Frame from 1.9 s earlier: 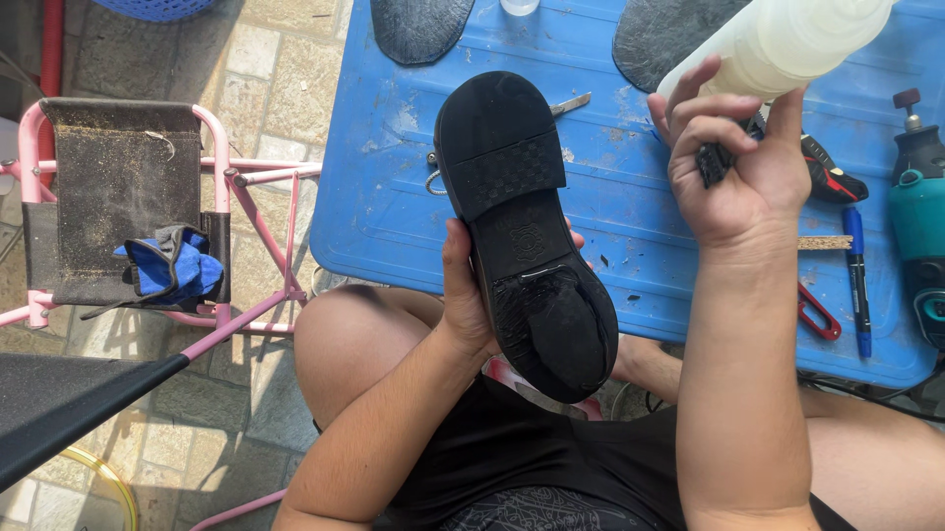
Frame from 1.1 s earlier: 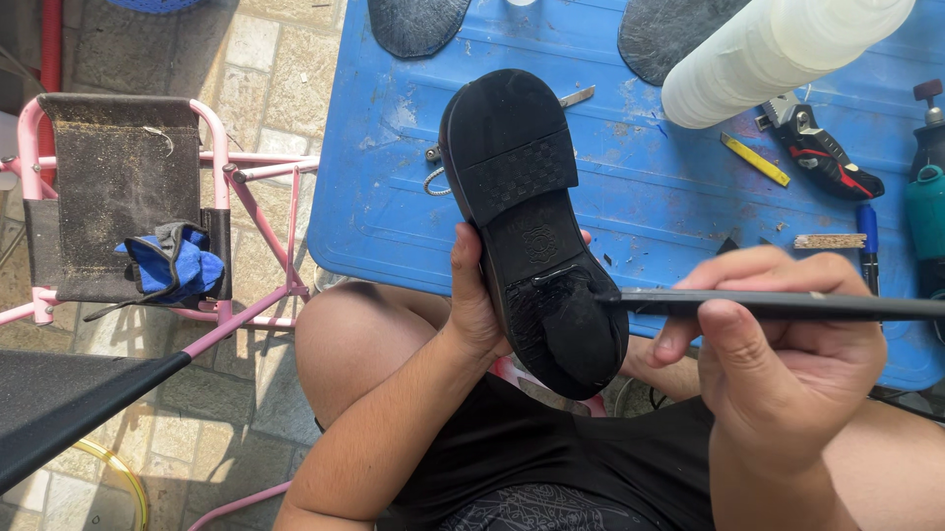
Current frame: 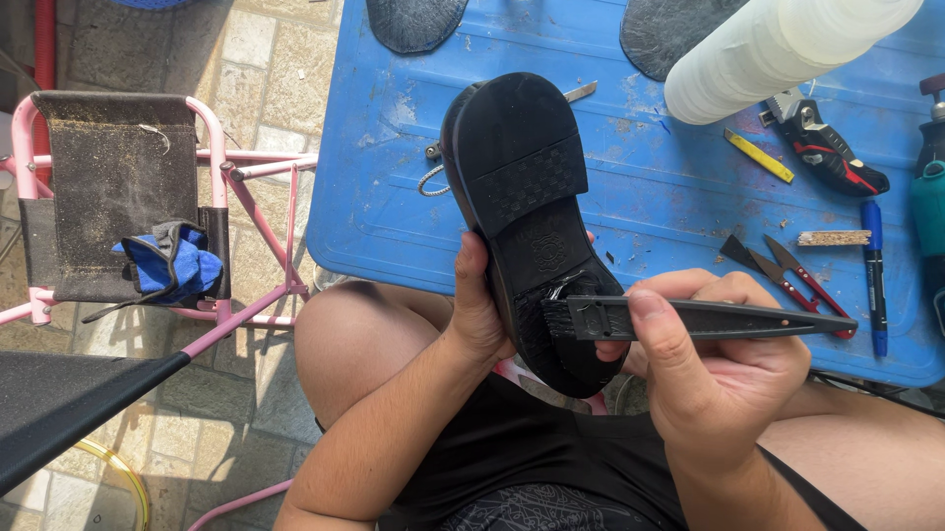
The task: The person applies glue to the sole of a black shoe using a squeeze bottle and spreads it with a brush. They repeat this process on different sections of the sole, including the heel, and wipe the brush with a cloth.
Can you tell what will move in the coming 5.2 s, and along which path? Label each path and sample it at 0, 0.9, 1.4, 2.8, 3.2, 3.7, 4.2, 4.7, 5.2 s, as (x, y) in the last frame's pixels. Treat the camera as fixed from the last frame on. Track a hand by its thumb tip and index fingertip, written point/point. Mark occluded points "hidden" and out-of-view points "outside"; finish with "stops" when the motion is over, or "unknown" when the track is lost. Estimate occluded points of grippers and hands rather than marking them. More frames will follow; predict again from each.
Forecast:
black glue brush: (697, 319) (727, 308) (720, 295) (748, 290) (783, 294) (776, 267) (749, 278) (754, 290) (737, 296)
right hand: (644, 293)/(659, 323) (671, 280)/(675, 312) (675, 272)/(684, 309) (701, 267)/(706, 301) (742, 270)/(761, 301) (716, 255)/(763, 266) (695, 257)/(744, 271) (703, 272)/(748, 290) (694, 268)/(727, 300)

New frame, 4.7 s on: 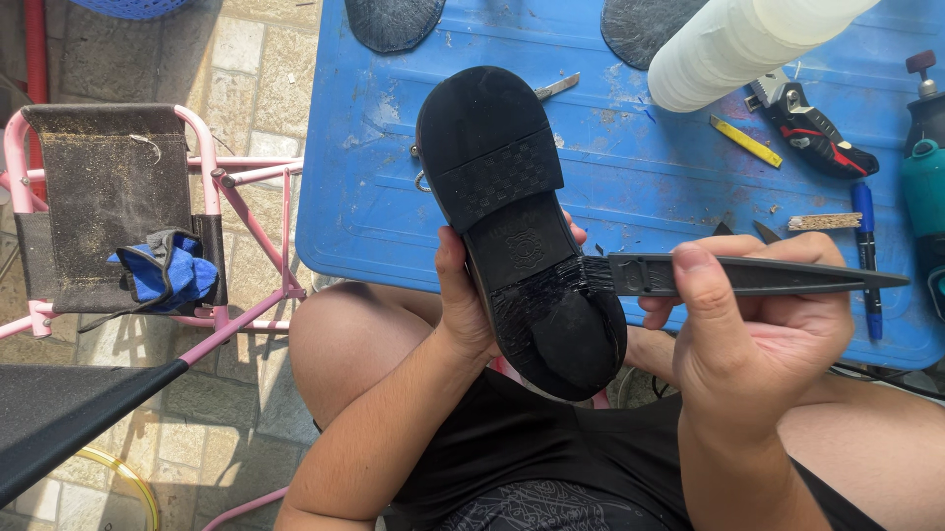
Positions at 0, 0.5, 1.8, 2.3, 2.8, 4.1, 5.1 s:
black leather shoe: (517, 233) (517, 233) (506, 235) (496, 237) (494, 237) (468, 222) (487, 211)
black glue brush: (738, 276) (722, 282) (764, 275) (735, 280) (757, 280) (779, 239) (803, 268)
left hand: (434, 228)/(554, 210) (433, 235)/(554, 210) (416, 221)/(549, 218) (406, 233)/(549, 226) (408, 232)/(542, 219) (387, 240)/(493, 141) (410, 232)/(514, 157)
right hand: (688, 260)/(733, 277) (678, 256)/(712, 287) (701, 258)/(760, 269) (695, 268)/(743, 282) (701, 272)/(749, 290) (742, 255)/(773, 237) (762, 264)/(804, 261)

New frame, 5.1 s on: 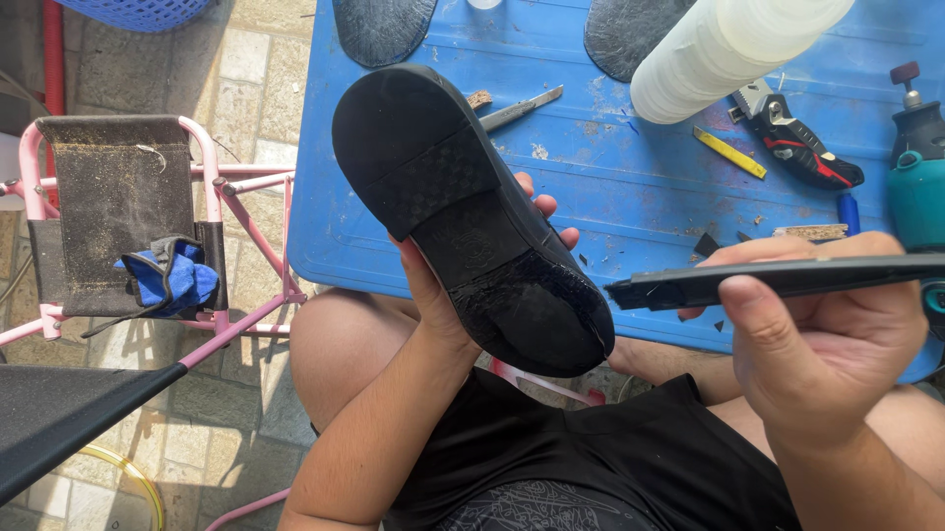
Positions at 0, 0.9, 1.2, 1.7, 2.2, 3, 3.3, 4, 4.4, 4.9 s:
black leather shoe: (470, 221) (440, 226) (440, 230) (440, 227) (422, 221) (377, 221) (370, 222) (360, 221) (364, 222) (369, 234)
black glue brush: (775, 280) (765, 276) (749, 293) (726, 287) (755, 270) (712, 306) (737, 294) (687, 298) (698, 306) (707, 367)
left hand: (391, 243)/(499, 168) (351, 252)/(481, 181) (354, 256)/(475, 187) (342, 245)/(471, 186) (324, 244)/(454, 181) (280, 249)/(420, 168) (270, 248)/(418, 172) (250, 253)/(399, 166) (262, 244)/(395, 171) (289, 249)/(392, 183)
right hand: (736, 276)/(777, 274) (711, 282)/(756, 274) (713, 308)/(752, 302) (692, 288)/(734, 285) (715, 281)/(753, 282) (697, 309)/(724, 327) (711, 296)/(731, 318) (674, 295)/(692, 315) (689, 313)/(704, 331) (696, 379)/(730, 339)

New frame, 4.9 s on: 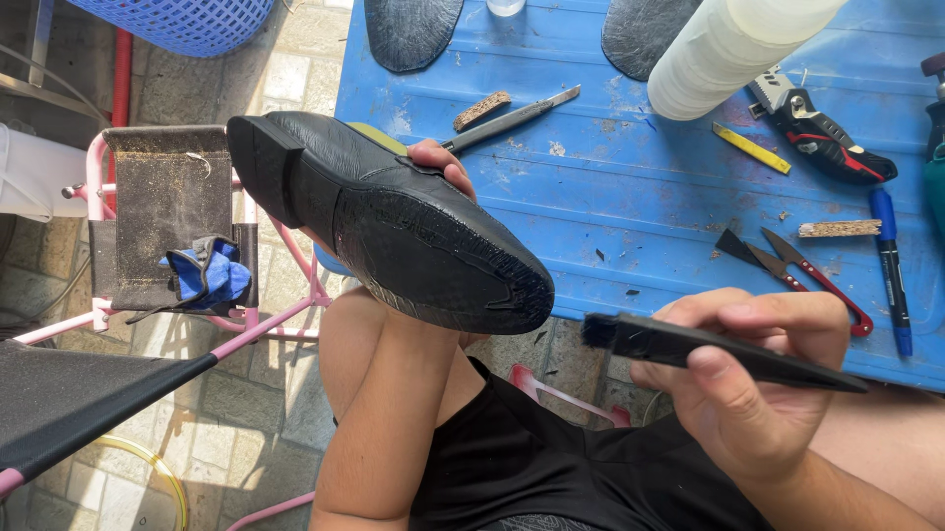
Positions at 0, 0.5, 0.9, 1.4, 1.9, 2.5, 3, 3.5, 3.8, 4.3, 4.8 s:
black leather shoe: (387, 221) (391, 224) (402, 221) (432, 211) (481, 184) (507, 187) (441, 214) (429, 217) (426, 217) (442, 216) (455, 198)
black glue brush: (721, 354) (740, 322) (732, 307) (730, 310) (674, 373) (756, 325) (667, 388) (694, 401) (698, 390) (698, 367) (710, 356)
left hand: (312, 233)/(410, 172) (390, 175)/(418, 167) (316, 233)/(433, 166) (339, 224)/(474, 174) (400, 179)/(511, 171) (424, 179)/(538, 177) (376, 264)/(472, 188) (365, 266)/(450, 181) (364, 272)/(440, 184) (378, 274)/(470, 187) (404, 256)/(485, 195)
right hand: (709, 367)/(745, 326) (716, 322)/(749, 300) (703, 290)/(739, 279) (691, 315)/(713, 287) (627, 399)/(631, 352) (685, 314)/(717, 273) (633, 356)/(674, 361) (644, 352)/(695, 354) (635, 342)/(686, 333) (637, 327)/(683, 313) (654, 338)/(703, 310)

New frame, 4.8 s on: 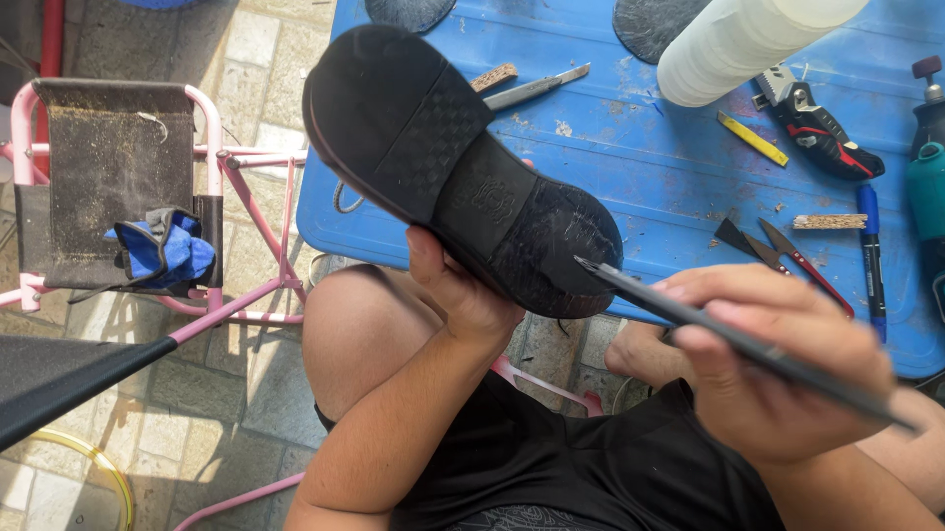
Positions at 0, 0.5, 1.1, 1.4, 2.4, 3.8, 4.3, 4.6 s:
black leather shoe: (461, 174) (478, 167) (493, 173) (515, 178) (533, 177) stops
black glue brush: (738, 342) (692, 257) (739, 250) (774, 249) (718, 364) (718, 374) (694, 369) (735, 368)
left hand: (406, 234)/(490, 173) (418, 214)/(501, 184) (416, 197)/(523, 173) (431, 191)/(547, 175) (508, 229)/(488, 163) (504, 226)/(492, 165) (508, 222)/(496, 164) (515, 225)/(495, 165)
right hand: (678, 324)/(733, 296) (680, 255)/(700, 249) (699, 253)/(718, 246) (728, 245)/(757, 219) (667, 352)/(711, 332) (671, 365)/(707, 336) (656, 359)/(681, 339) (670, 341)/(721, 333)

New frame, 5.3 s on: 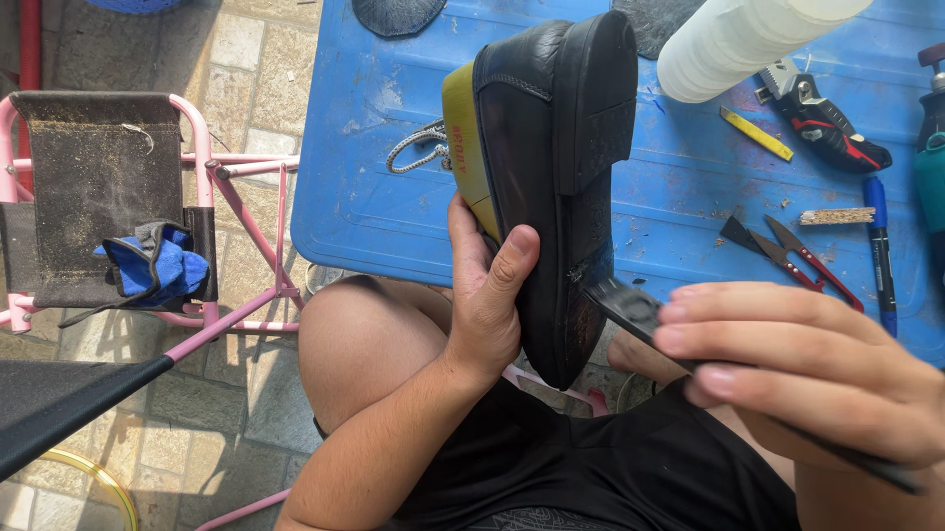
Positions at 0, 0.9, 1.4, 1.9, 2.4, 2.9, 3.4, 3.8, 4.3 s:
black leather shoe: (546, 189) (558, 196) (563, 193) (492, 172) (542, 186) (557, 184) (554, 177) (545, 183) (559, 194)
white glue squeeze bottle: (753, 40) (753, 40) (753, 40) (753, 40) (846, 115) (814, 165) (784, 214) (795, 343) (833, 156)
black glue brush: (746, 386) (659, 347) (854, 240) (686, 139) (939, 224) outside outside outside outside
left hand: (521, 232)/(504, 172) (539, 234)/(509, 173) (488, 203)/(564, 207) (395, 196)/(538, 174) (455, 176)/(570, 192) (479, 174)/(588, 188) (480, 171)/(577, 182) (470, 169)/(573, 187) (485, 181)/(587, 202)
right hand: (698, 375)/(727, 360) (633, 324)/(580, 284) (857, 220)/(834, 223) (850, 39)/(649, 61) outside/(905, 86) (830, 245)/(891, 181) (775, 290)/(853, 201) (776, 403)/(808, 308) (874, 226)/(879, 174)

